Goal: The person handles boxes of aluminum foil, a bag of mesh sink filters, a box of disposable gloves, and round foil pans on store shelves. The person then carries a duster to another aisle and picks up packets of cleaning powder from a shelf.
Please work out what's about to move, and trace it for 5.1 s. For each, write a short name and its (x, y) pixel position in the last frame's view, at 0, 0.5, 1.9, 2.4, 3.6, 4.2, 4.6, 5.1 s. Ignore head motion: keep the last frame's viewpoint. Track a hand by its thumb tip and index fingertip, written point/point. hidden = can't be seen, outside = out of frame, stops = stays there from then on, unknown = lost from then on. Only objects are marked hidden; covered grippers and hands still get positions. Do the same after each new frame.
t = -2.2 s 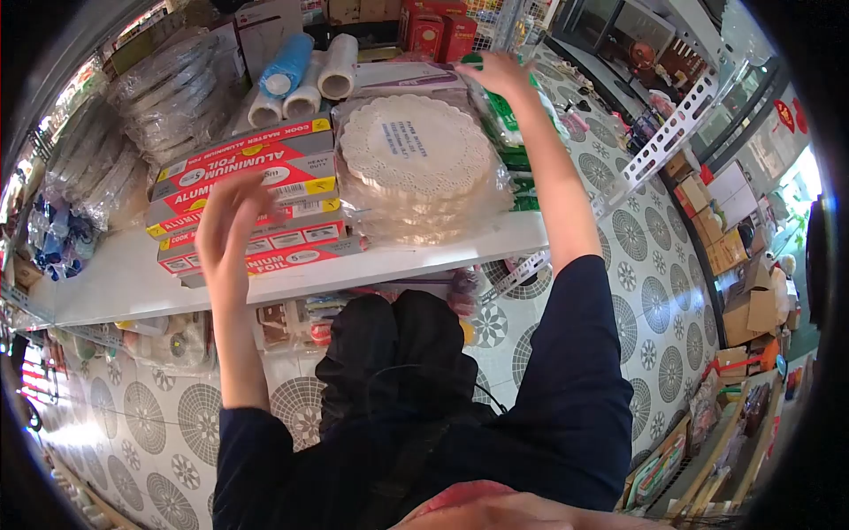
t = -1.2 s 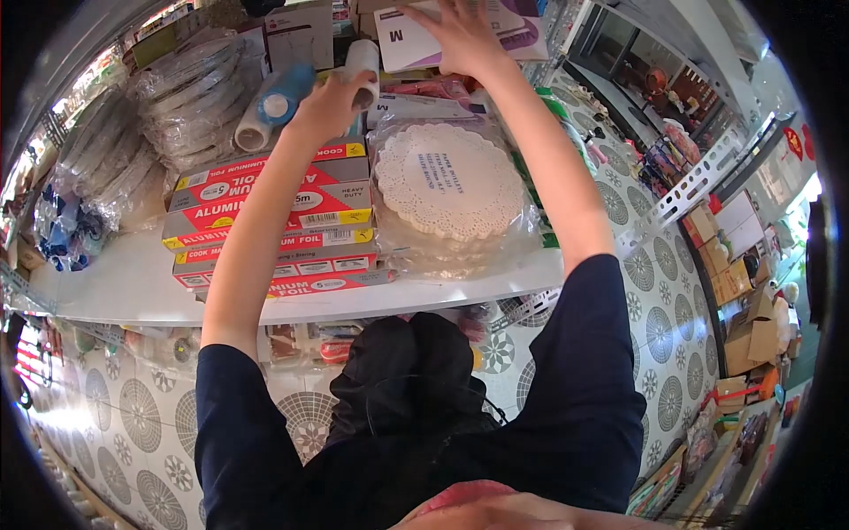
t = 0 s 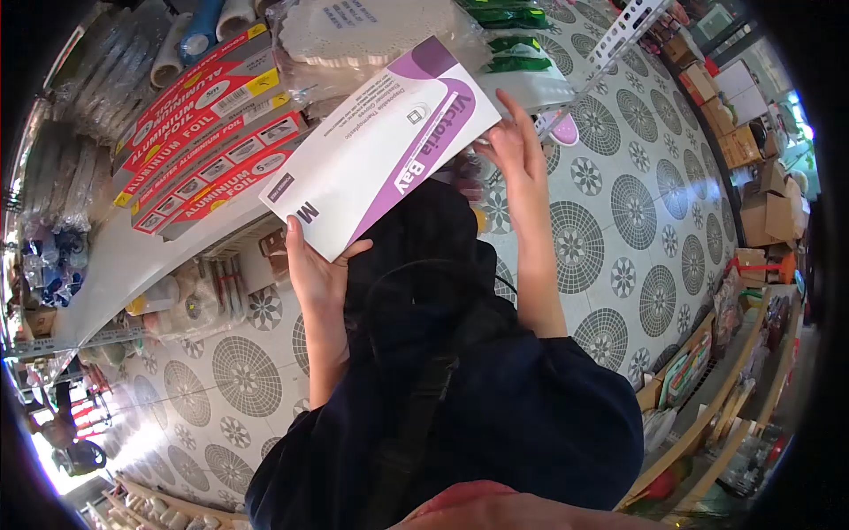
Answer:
white and purple disposable glove box: (381, 148) (399, 155) (446, 172) (441, 226) (497, 175) (498, 157) (442, 176) (454, 216)
left hand: (284, 218)/(315, 191) (308, 220)/(333, 200) (363, 232)/(355, 220) (411, 255)/(412, 256) (435, 216)/(419, 194) (411, 197)/(384, 158) (382, 157)/(398, 141) (447, 206)/(455, 158)
right hand: (486, 136)/(501, 96) (496, 144)/(501, 106) (588, 133)/(608, 108) (469, 294)/(429, 148) (470, 195)/(452, 181) (462, 183)/(465, 190) (460, 257)/(538, 164) (438, 276)/(448, 151)

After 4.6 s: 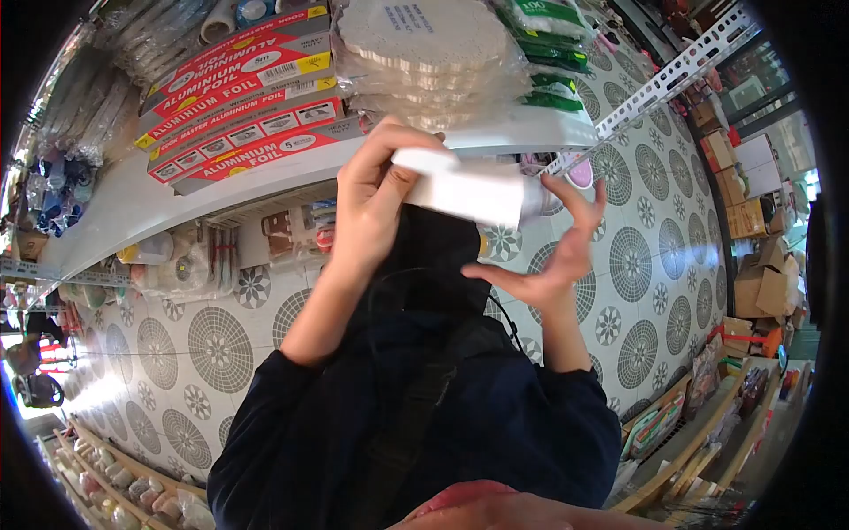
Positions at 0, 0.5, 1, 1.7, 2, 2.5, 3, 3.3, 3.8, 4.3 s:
white and purple disposable glove box: (471, 189) (471, 230) (475, 214) (484, 227) (476, 222) (467, 213) (454, 197) (444, 203) (457, 209) (467, 215)
left hand: (422, 159)/(439, 148) (470, 218)/(489, 175) (456, 245)/(468, 172) (446, 237)/(452, 180) (451, 240)/(449, 169) (447, 229)/(441, 171) (440, 221)/(441, 198) (421, 229)/(425, 205) (359, 228)/(360, 198) (373, 235)/(374, 216)
right hand: (469, 269)/(562, 196) (442, 284)/(478, 168) (440, 239)/(521, 171) (464, 260)/(496, 198) (454, 268)/(499, 186) (473, 251)/(499, 181) (463, 227)/(480, 210) (433, 248)/(456, 221) (578, 214)/(571, 187) (583, 218)/(577, 189)

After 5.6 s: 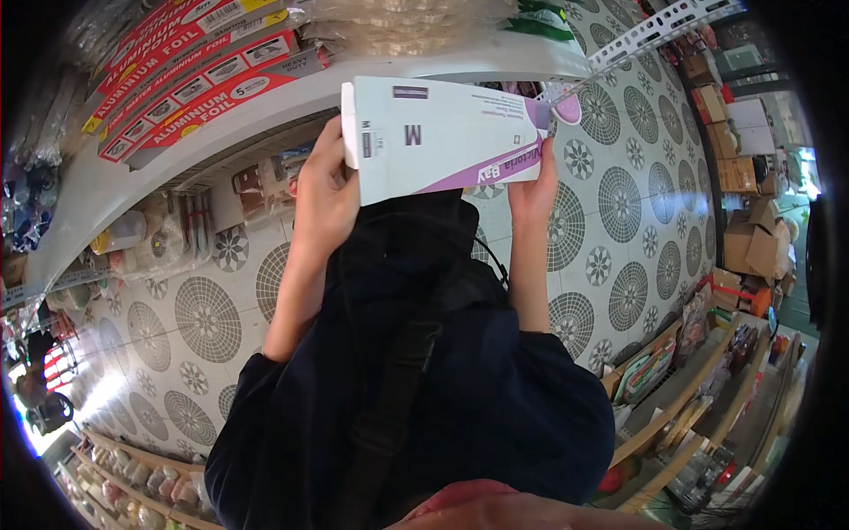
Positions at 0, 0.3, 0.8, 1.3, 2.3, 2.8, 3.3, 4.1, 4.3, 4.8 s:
white and purple disposable glove box: (448, 136) (440, 130) (412, 123) (415, 124) (425, 141) (435, 157) (455, 167) (464, 191) (457, 186) (464, 182)
left hand: (375, 163)/(380, 136) (390, 158)/(390, 133) (403, 154)/(397, 142) (400, 148)/(403, 143) (360, 159)/(349, 96) (405, 214)/(437, 143) (400, 221)/(435, 136) (432, 251)/(454, 162) (410, 229)/(425, 177) (418, 258)/(427, 218)
right hand: (550, 142)/(532, 122) (524, 138)/(521, 124) (431, 164)/(460, 129) (453, 158)/(486, 130) (407, 207)/(473, 93) (406, 214)/(491, 136) (410, 215)/(503, 185) (419, 214)/(519, 176) (419, 203)/(516, 207) (434, 216)/(502, 237)

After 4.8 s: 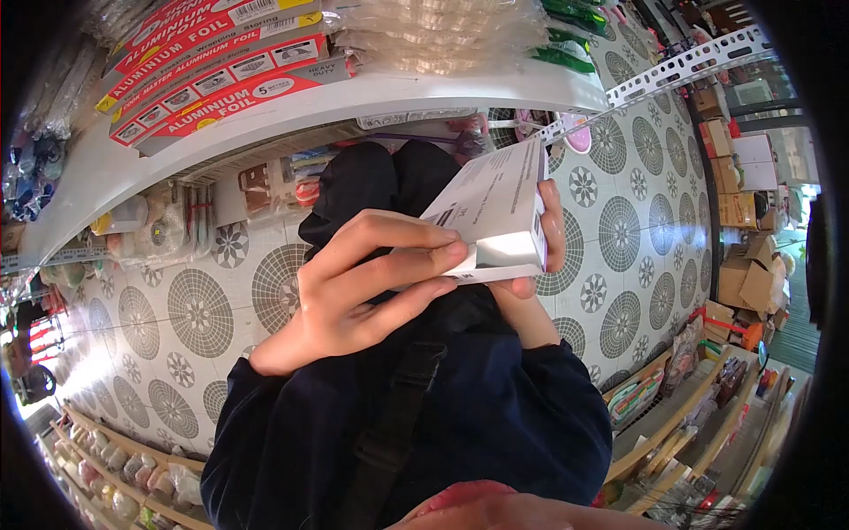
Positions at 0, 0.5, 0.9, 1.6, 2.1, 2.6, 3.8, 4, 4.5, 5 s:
white and purple disposable glove box: (491, 216) (493, 206) (487, 208) (461, 215) (470, 225) (470, 204) (473, 221) (475, 221) (465, 179) outside
left hand: (440, 286)/(457, 251) (429, 248)/(440, 214) (415, 241)/(428, 211) (378, 210)/(380, 190) (373, 218)/(374, 203) (349, 196)/(354, 180) (364, 217)/(374, 202) (367, 216)/(376, 196) (310, 156)/(306, 120) unknown
right hand: (453, 242)/(522, 272) (425, 227)/(513, 254) (416, 236)/(498, 234) (411, 238)/(441, 211) (411, 249)/(424, 230) (406, 230)/(398, 203) (412, 247)/(403, 241) (411, 251)/(398, 240) (607, 410)/(654, 313) (661, 501)/outside

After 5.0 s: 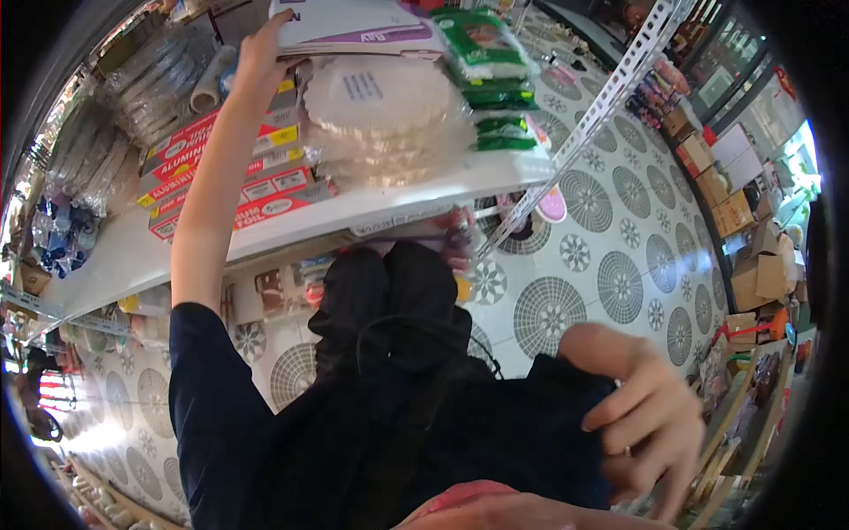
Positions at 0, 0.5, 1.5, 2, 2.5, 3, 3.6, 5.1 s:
white and purple disposable glove box: (358, 29) (383, 17) (347, 25) (310, 29) stops
white plastic wrap roll: (273, 58) (273, 58) (273, 58) (261, 49) (299, 5) (299, 33) (303, 24) (256, 39)
left hand: (288, 11)/(292, 18) (342, 18)/(341, 27) (242, 73)/(238, 50) (271, 52)/(241, 47) (233, 14)/(252, 21) (239, 20)/(256, 12) (256, 29)/(259, 22) (279, 53)/(260, 43)
right hand: (611, 493)/outside (581, 329)/(573, 290) (362, 50)/(365, 44) (329, 66)/(330, 54) (333, 18)/(338, 16) (356, 3)/(348, 9) (363, 5)/outside (294, 60)/(296, 46)

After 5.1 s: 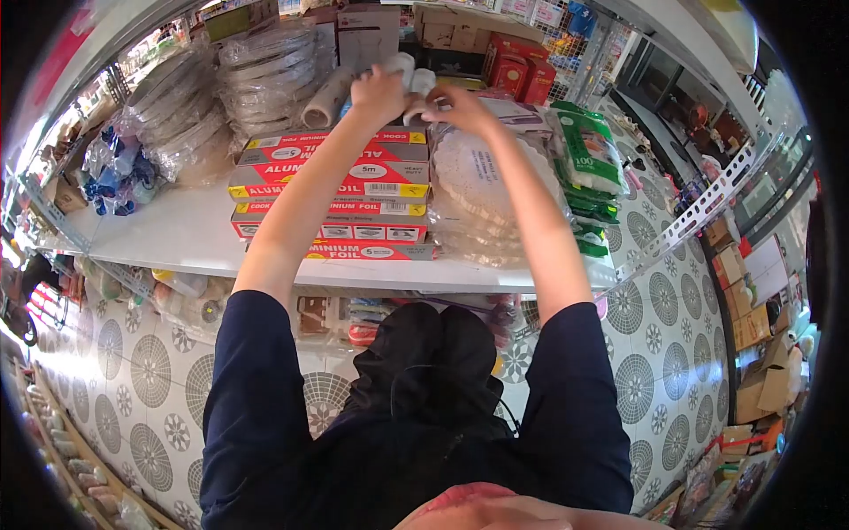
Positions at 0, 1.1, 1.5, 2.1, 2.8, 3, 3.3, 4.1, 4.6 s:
white plastic wrap roll: (395, 77) (400, 103) stops
wrapped pack of round foil pans: (269, 45) (273, 52) (266, 48) (399, 177) (437, 243) (436, 241) (440, 252) (509, 282) (505, 291)
left hand: (416, 101)/(396, 81) (282, 79)/(264, 57) (242, 51)/(234, 38) (283, 210)/(299, 181) (337, 254)/(382, 223) (327, 266)/(376, 231) (323, 296)/(377, 243) (455, 340)/(480, 328) (450, 319)/(451, 287)
right hand: (427, 114)/(430, 99) (461, 168)/(461, 135) (459, 186)/(461, 155) (467, 223)/(470, 171) (519, 251)/(477, 225) (525, 251)/(487, 228) (533, 263)/(503, 242) (539, 300)/(517, 272) (559, 319)/(538, 289)

